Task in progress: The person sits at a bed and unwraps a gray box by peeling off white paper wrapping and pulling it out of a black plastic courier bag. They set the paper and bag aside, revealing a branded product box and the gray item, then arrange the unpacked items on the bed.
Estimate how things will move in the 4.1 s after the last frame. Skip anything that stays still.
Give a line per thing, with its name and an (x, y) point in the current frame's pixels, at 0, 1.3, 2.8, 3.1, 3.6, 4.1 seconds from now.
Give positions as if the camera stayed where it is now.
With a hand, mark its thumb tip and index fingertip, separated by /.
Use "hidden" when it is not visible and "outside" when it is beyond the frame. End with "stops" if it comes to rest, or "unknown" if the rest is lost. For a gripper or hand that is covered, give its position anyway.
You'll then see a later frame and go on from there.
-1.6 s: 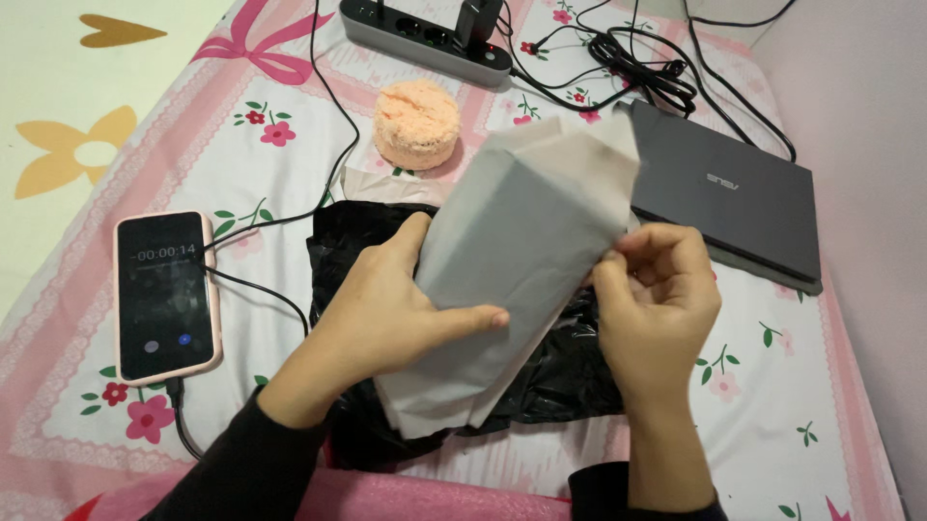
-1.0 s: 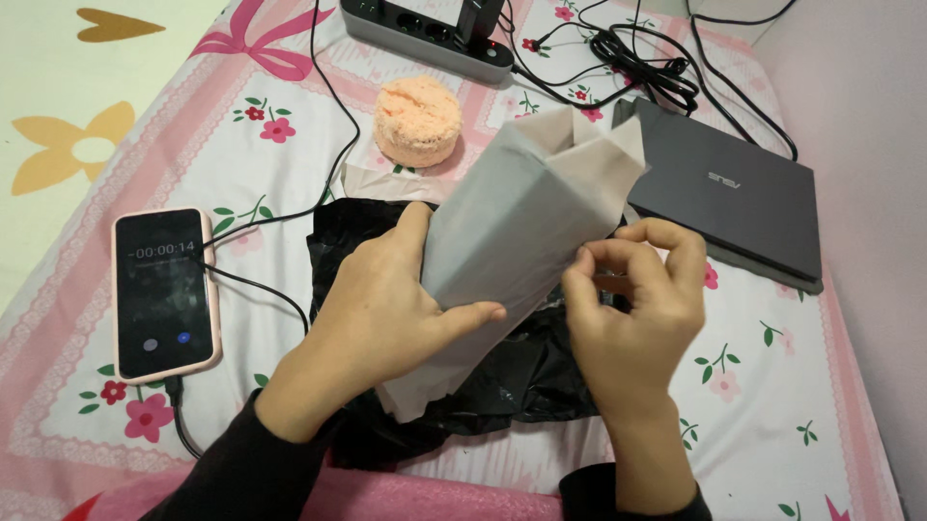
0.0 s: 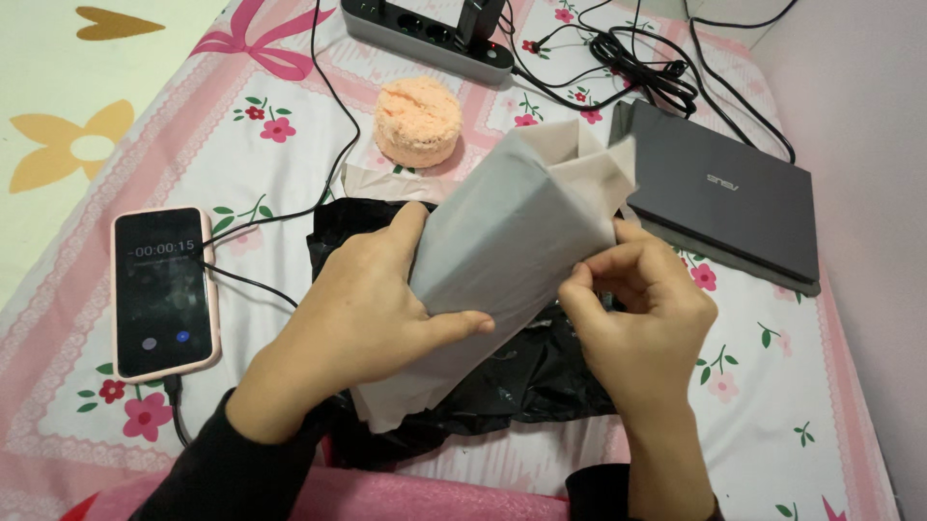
translucent white wrapping paper: (507, 260) (499, 255) (495, 271) (487, 301) (488, 282) (487, 312)
box wrapped in black plastic bag: (492, 268) (492, 262) (491, 271) (481, 301) (485, 282) (479, 297)
left hand: (484, 328)/(422, 249) (498, 306)/(441, 234) (482, 295)/(480, 235) (469, 305)/(484, 271) (479, 312)/(477, 254) (462, 300)/(482, 288)
right hand: (579, 268)/(591, 263) (601, 257)/(613, 226) (565, 269)/(591, 230) (563, 286)/(578, 270) (584, 247)/(596, 229) (578, 258)/(581, 246)

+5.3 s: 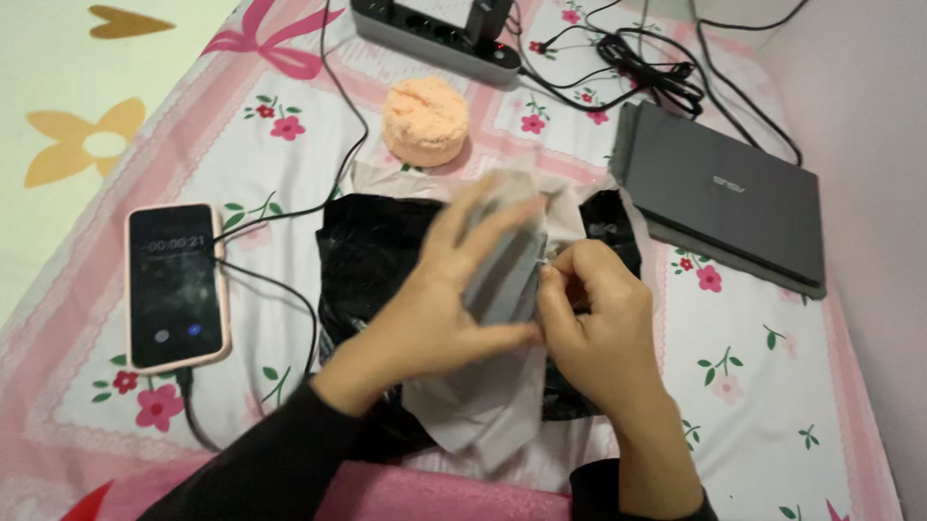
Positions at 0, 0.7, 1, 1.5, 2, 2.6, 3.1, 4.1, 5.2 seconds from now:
translucent white wrapping paper: (485, 326) (483, 351) (514, 386) (499, 375) (517, 298) (452, 259) (498, 264) (447, 263) (474, 221)
box wrapped in black plastic bag: (492, 297) (483, 337) (505, 372) (492, 361) (508, 306) (430, 245) (454, 258) (482, 239) (559, 267)
left hand: (521, 335)/(515, 213) (519, 278)/(506, 249) (501, 266)/(481, 266) (480, 246)/(483, 225) (540, 296)/(444, 194) (441, 210)/(406, 187) (459, 220)/(449, 204) (429, 214)/(442, 220) (484, 251)/(435, 157)
right hand: (547, 273)/(560, 285) (529, 279)/(535, 276) (510, 271)/(516, 272) (507, 268)/(514, 267) (610, 240)/(600, 244) (706, 258)/(705, 266) (557, 248)/(539, 259) (517, 366)/(519, 365) (539, 260)/(597, 238)

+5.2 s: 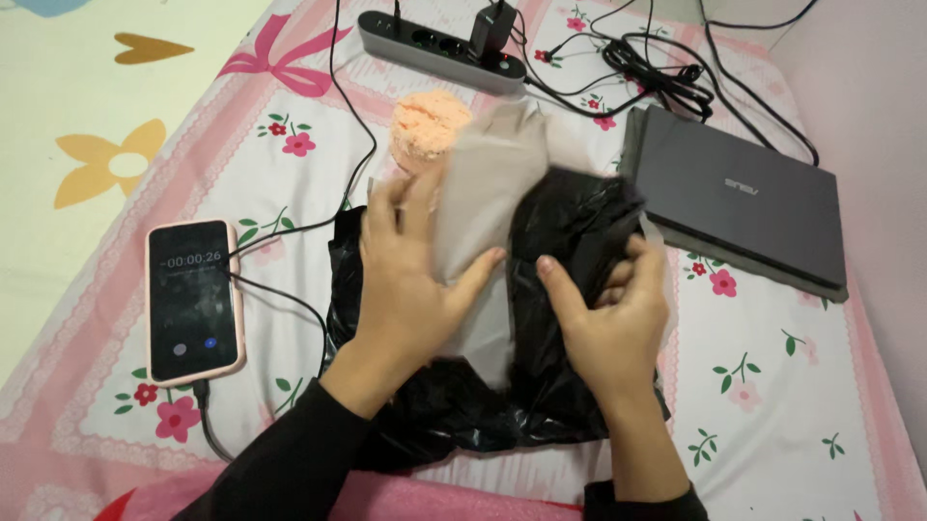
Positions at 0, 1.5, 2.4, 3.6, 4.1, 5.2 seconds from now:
translucent white wrapping paper: (481, 232) (416, 298) (504, 367) (545, 376) stops
box wrapped in black plastic bag: (568, 275) (508, 269) hidden (537, 266) (512, 257) (513, 293)
left hand: (491, 260)/(441, 170) (431, 272)/(427, 252) (424, 259)/(403, 255) (533, 307)/(463, 172) (527, 300)/(443, 195) (470, 340)/(487, 218)
right hand: (548, 268)/(606, 245) (592, 266)/(573, 233) outside/(902, 290) (628, 238)/(586, 212) (542, 269)/(557, 248) (686, 239)/(664, 226)

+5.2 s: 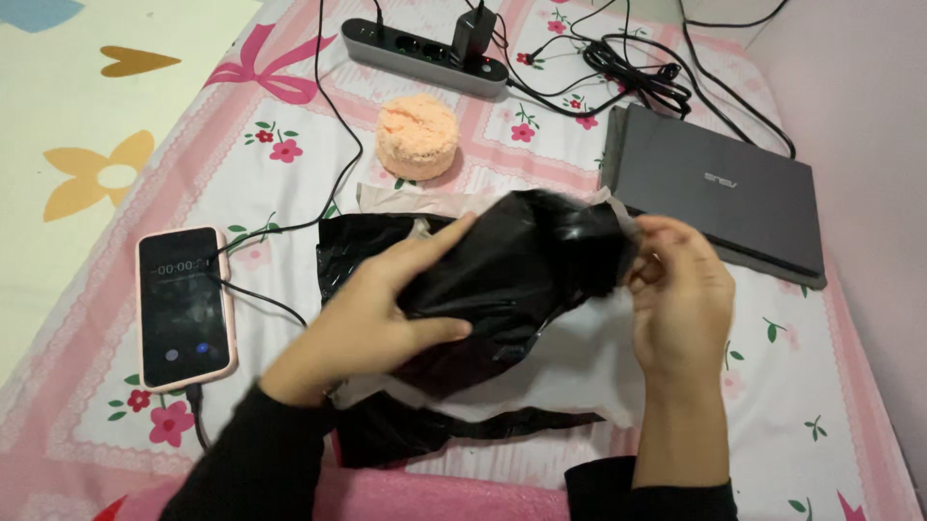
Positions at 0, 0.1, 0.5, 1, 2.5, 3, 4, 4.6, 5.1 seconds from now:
box wrapped in black plastic bag: (500, 289) (481, 298) (478, 339) (457, 225) (451, 217) (420, 201) (420, 242) stops
left hand: (458, 336)/(470, 216) (450, 326)/(463, 213) (436, 347)/(472, 267) (440, 231)/(455, 223) (426, 229)/(431, 210) (410, 220)/(418, 203) (491, 306)/(474, 302) (482, 280)/(465, 278) (476, 255)/(458, 253)
right hand: (665, 232)/(644, 220) (705, 225)/(662, 214) (582, 252)/(559, 238) (548, 274)/(559, 224) (487, 287)/(534, 313) (497, 280)/(522, 239) (489, 325)/(511, 325) (490, 327)/(498, 325) (491, 316)/(498, 321)

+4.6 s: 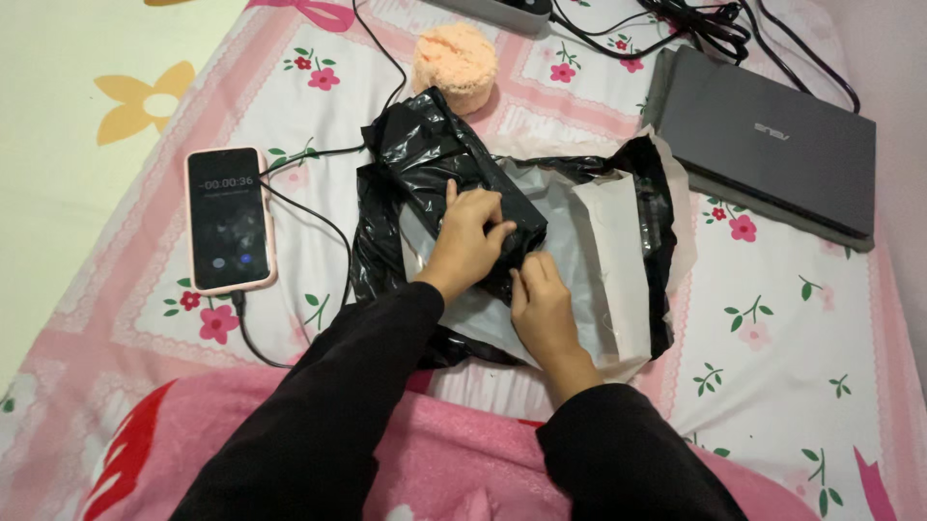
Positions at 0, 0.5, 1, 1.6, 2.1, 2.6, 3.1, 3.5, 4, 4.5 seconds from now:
box wrapped in black plastic bag: (452, 188) (455, 186) (455, 185) (462, 227) (496, 154) (460, 114) (505, 139) (471, 100) outside (490, 23)
left hand: (510, 227)/(492, 223) (506, 200)/(487, 197) (493, 176)/(470, 184) (435, 184)/(404, 163) (378, 85)/(413, 58) (226, 60)/(319, 29) (457, 219)/(448, 122) (388, 123)/(389, 9) (406, 50)/outside (390, 58)/(443, 44)
right hand: (514, 273)/(522, 271) (516, 262)/(523, 267) (526, 260)/(546, 258) (469, 284)/(524, 189) (617, 238)/(577, 206) (605, 202)/(578, 187) (589, 192)/(732, 130) (567, 180)/(588, 189) (532, 106)/(559, 32) (618, 40)/(589, 13)

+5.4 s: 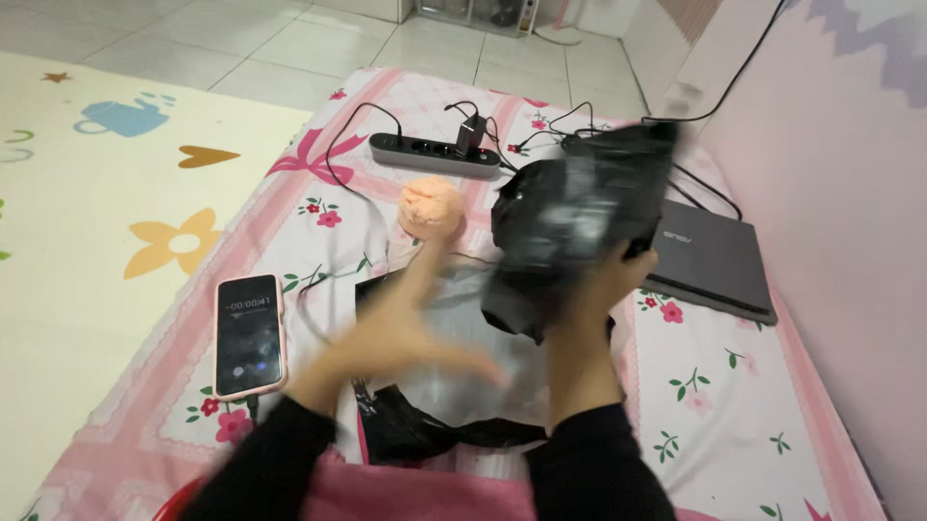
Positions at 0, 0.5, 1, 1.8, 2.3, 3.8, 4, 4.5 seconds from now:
box wrapped in black plastic bag: (579, 224) (467, 207) (433, 235) (504, 250) (498, 242) (492, 282) (497, 286) (482, 303)
left hand: (474, 332)/(437, 215) (372, 177)/(395, 180) (345, 183)/(398, 195) (352, 188)/(365, 197) (357, 184)/(348, 152) (376, 194)/(402, 202) (377, 180)/(390, 196) (408, 197)/(443, 203)
right hand: (625, 206)/(621, 207) (626, 238)/(621, 244) (579, 256)/(570, 268) (634, 226)/(598, 221) (624, 256)/(635, 249) (567, 294)/(564, 270) (579, 267)/(568, 249) (520, 301)/(508, 286)

